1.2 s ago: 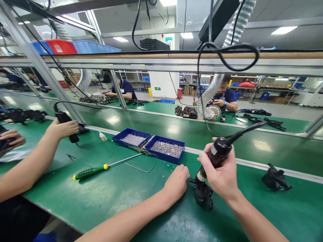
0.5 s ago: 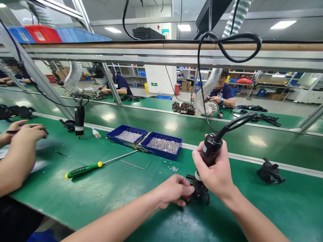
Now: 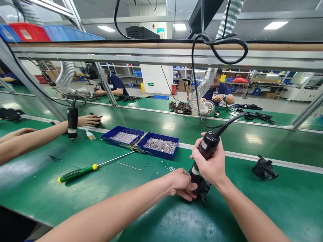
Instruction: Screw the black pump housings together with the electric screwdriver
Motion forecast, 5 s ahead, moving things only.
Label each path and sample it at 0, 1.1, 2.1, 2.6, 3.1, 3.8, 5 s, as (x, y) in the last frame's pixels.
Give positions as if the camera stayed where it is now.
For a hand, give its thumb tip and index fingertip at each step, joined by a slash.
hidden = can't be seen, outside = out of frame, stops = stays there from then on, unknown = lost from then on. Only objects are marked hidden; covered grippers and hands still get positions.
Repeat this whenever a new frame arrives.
black corded electric screwdriver: (204, 153) (202, 154) (203, 163) (203, 164) (223, 153) (213, 149) (210, 161)
black plastic pump housing: (201, 188) (203, 189) (196, 186) (197, 187) (195, 178) stops
left hand: (201, 189)/(192, 182) (200, 189)/(196, 178) (206, 190)/(205, 173) (206, 192)/(205, 176) (199, 186)/(194, 162) (198, 185)/(195, 163) (198, 186)/(198, 165)
right hand: (193, 149)/(202, 138) (191, 148)/(196, 141) (190, 159)/(195, 156) (191, 158)/(196, 155) (211, 147)/(216, 142) (200, 149)/(204, 146) (197, 160)/(201, 157)

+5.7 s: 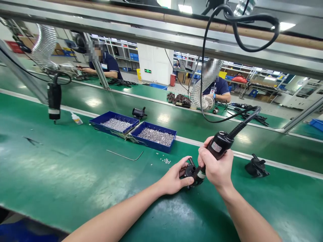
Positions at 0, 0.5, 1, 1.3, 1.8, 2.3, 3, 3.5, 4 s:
black corded electric screwdriver: (214, 153) (213, 146) (205, 146) (203, 144) (205, 144) (205, 155) (231, 142) (204, 150) (201, 150)
black plastic pump housing: (190, 175) (195, 180) (194, 180) (195, 181) (194, 181) (193, 179) (194, 179) (189, 172) (175, 162)
left hand: (195, 181)/(192, 158) (202, 191)/(195, 164) (202, 191)/(196, 166) (201, 191)/(196, 166) (200, 191)/(197, 166) (200, 184)/(196, 169) (197, 193)/(187, 156) (191, 176)/(176, 155) (174, 163)/(173, 156)
right hand: (199, 147)/(205, 147) (200, 140)/(205, 138) (193, 141)/(197, 142) (192, 140)/(196, 141) (195, 139)/(200, 139) (191, 153)/(197, 150) (217, 133)/(222, 132) (194, 147)/(197, 141) (185, 151)/(186, 157)

